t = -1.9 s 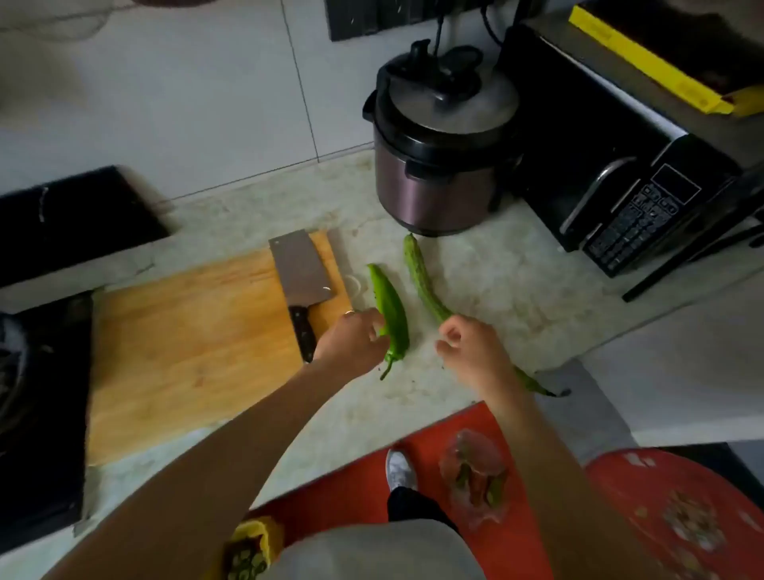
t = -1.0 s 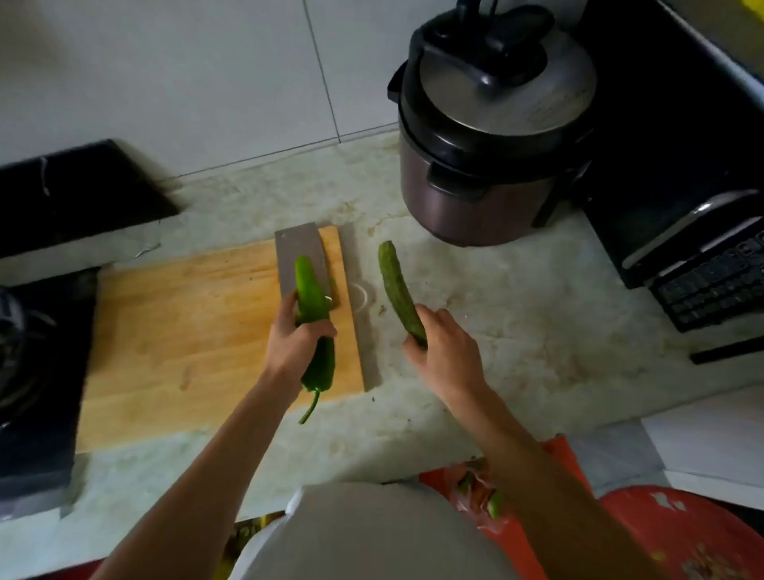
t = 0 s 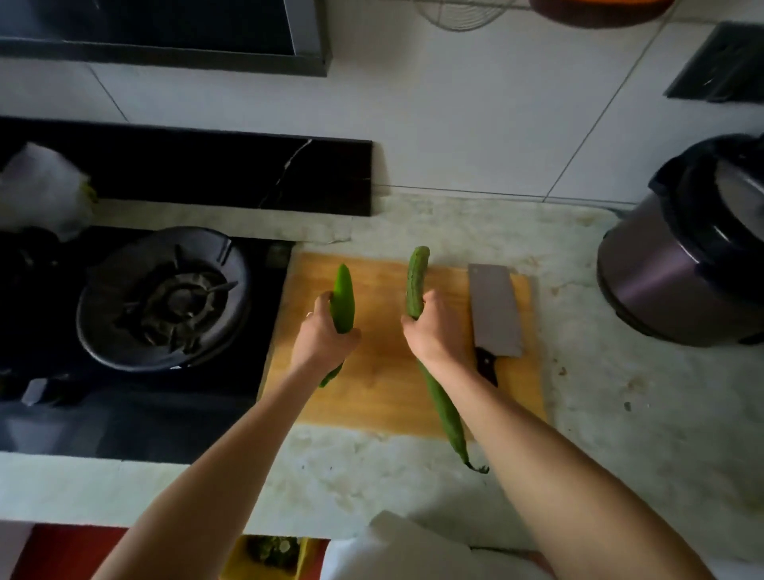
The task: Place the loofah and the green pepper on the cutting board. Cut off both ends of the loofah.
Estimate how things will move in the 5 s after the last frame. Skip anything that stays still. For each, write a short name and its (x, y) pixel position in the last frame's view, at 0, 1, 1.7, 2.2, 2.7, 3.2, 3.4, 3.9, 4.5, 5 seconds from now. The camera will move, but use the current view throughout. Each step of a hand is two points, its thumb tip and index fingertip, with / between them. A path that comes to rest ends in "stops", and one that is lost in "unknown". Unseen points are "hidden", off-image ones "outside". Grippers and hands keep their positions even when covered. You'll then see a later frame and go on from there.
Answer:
long green loofah: (429, 362) (410, 354) (424, 357) (435, 334) (385, 395) stops
cleaver with black handle: (494, 321) (498, 325) (505, 324) (550, 306) (513, 322) (485, 348) (481, 344) (491, 351) (484, 345) (479, 328)
left hand: (357, 330)/(330, 291) (425, 351)/(392, 326) (441, 387)/(455, 362) (499, 344)/(500, 317) (441, 388)/(442, 354) (449, 388)/(473, 350) (448, 388)/(470, 354) (459, 374)/(475, 343) (449, 380)/(468, 352) (451, 367)/(466, 340)
right hand: (406, 314)/(422, 301) (487, 401)/(505, 377) (523, 369)/(532, 397) (571, 345)/(568, 381) (552, 371)/(550, 408) (533, 384)/(550, 425) (533, 379)/(558, 424) (532, 370)/(556, 415) (521, 370)/(547, 419) (515, 358)/(528, 408)

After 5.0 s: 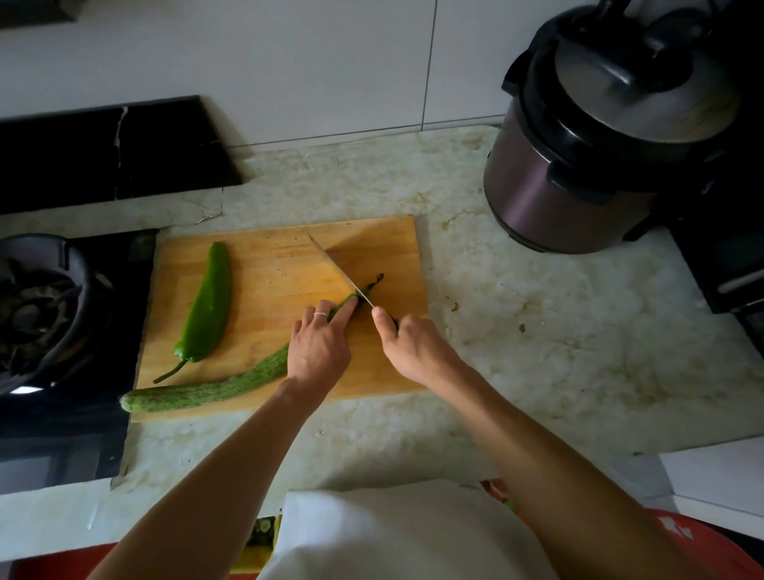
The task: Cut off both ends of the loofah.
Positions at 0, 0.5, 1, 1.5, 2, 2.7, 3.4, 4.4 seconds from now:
cleaver with black handle: (349, 281) (355, 293) (356, 282) (379, 269) (463, 263) (422, 271) (382, 263) (362, 230)
loofah stem tip: hidden (373, 288) (373, 288) (373, 288) (413, 290) hidden hidden hidden
left hand: (334, 327)/(348, 296) (335, 329)/(349, 292) (334, 329)/(348, 292) (352, 316)/(353, 288) (401, 296)/(410, 286) (353, 325)/(337, 298) (347, 336)/(345, 313) (319, 367)/(294, 364)
right hand: (374, 305)/(397, 354) (376, 318)/(403, 361) (385, 307)/(410, 356) (406, 295)/(419, 350) (483, 286)/(482, 339) (451, 302)/(456, 347) (407, 309)/(432, 351) (371, 306)/(378, 313)

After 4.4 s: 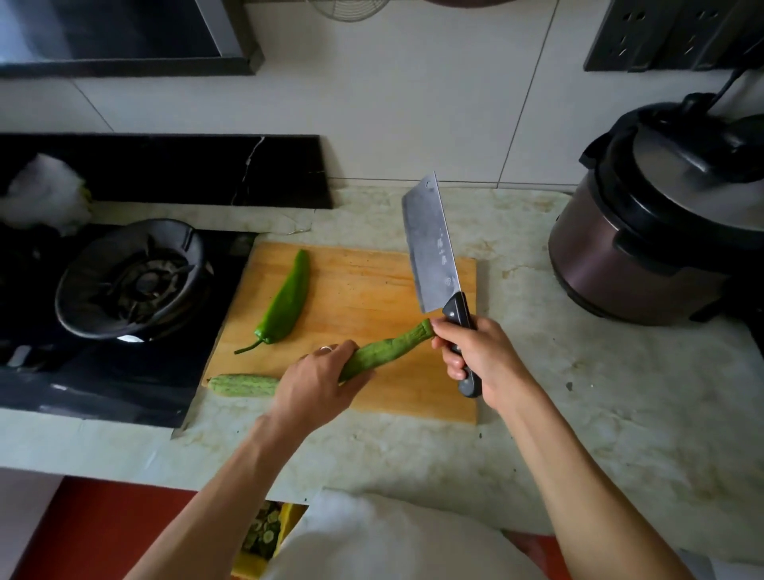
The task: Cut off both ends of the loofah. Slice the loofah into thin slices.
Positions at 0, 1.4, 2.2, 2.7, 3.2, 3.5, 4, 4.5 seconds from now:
long green loofah: (325, 373) (302, 368) (298, 381) stops
cleaver with black handle: (434, 257) (392, 319) (403, 317) (401, 314) (401, 314) (400, 307) (392, 310) (399, 316)
left hand: (371, 371)/(350, 363) (386, 359)/(392, 345) (381, 355)/(393, 338) (380, 359)/(391, 340) (380, 360)/(391, 339) (379, 360)/(390, 338) (383, 365)/(388, 347) (385, 360)/(394, 337)
right hand: (429, 324)/(434, 331) (422, 353)/(439, 377) (427, 347)/(443, 380) (426, 345)/(439, 374) (425, 344)/(436, 373) (423, 336)/(429, 364) (415, 340)/(427, 364) (423, 349)/(434, 376)

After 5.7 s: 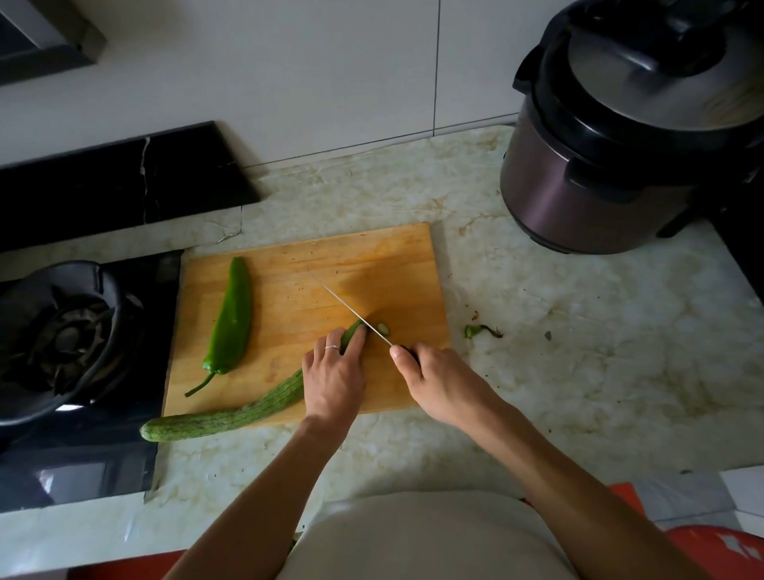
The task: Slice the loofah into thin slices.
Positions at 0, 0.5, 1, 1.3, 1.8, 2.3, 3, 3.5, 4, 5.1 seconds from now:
cleaver with black handle: (364, 321) (349, 312) (351, 314) (348, 312) (363, 300) (362, 298) (354, 313) (369, 307) (381, 294) (350, 314)
thin loofah slice: hidden hidden hidden hidden hidden (370, 321) (385, 311) stops
left hand: (344, 359)/(355, 332) (349, 359)/(354, 334) (351, 360)/(355, 334) (354, 362)/(356, 335) (351, 362)/(357, 331) (351, 351)/(356, 332) (352, 352)/(356, 333) (337, 338)/(339, 316) (342, 344)/(345, 324) (357, 354)/(360, 339)
right hand: (393, 345)/(411, 374) (382, 342)/(402, 363) (382, 341)/(400, 361) (380, 342)/(398, 362) (389, 328)/(395, 364) (393, 328)/(405, 360) (388, 342)/(404, 373) (399, 342)/(403, 379) (407, 311)/(416, 359) (388, 347)/(408, 373)

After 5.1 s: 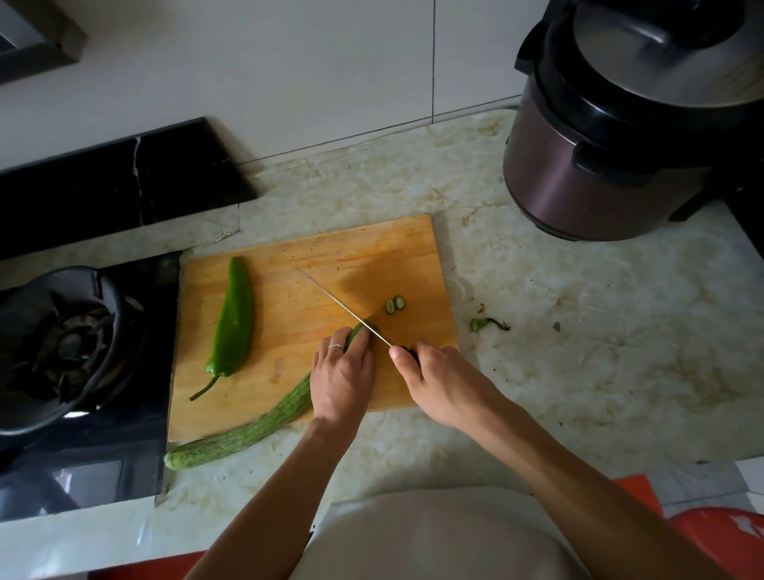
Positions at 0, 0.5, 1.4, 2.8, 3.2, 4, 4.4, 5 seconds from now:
right hand: (392, 346)/(414, 371) (383, 341)/(402, 361) (388, 346)/(408, 367) (396, 348)/(416, 375) (393, 352)/(413, 376) (385, 347)/(404, 371) (380, 347)/(398, 370) (390, 355)/(407, 377)

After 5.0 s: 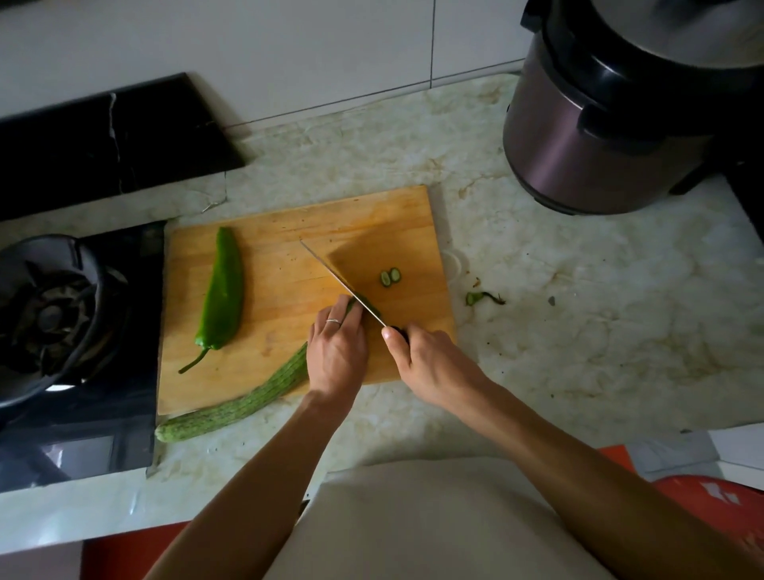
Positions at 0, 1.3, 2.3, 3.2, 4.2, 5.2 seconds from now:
cleaver with black handle: (350, 291) (369, 303) (351, 297) (337, 290) (343, 286) (341, 285)
thin loofah slice: hidden (391, 276) (400, 262) stops
left hand: (356, 324)/(361, 306) (362, 294)/(379, 290) (353, 325)/(351, 308) (355, 322)/(353, 316) (352, 323)/(353, 310) (352, 322)/(354, 305)
right hand: (385, 327)/(401, 350) (399, 335)/(425, 308) (396, 326)/(424, 358) (374, 320)/(396, 346) (384, 319)/(386, 338) (377, 316)/(396, 339)

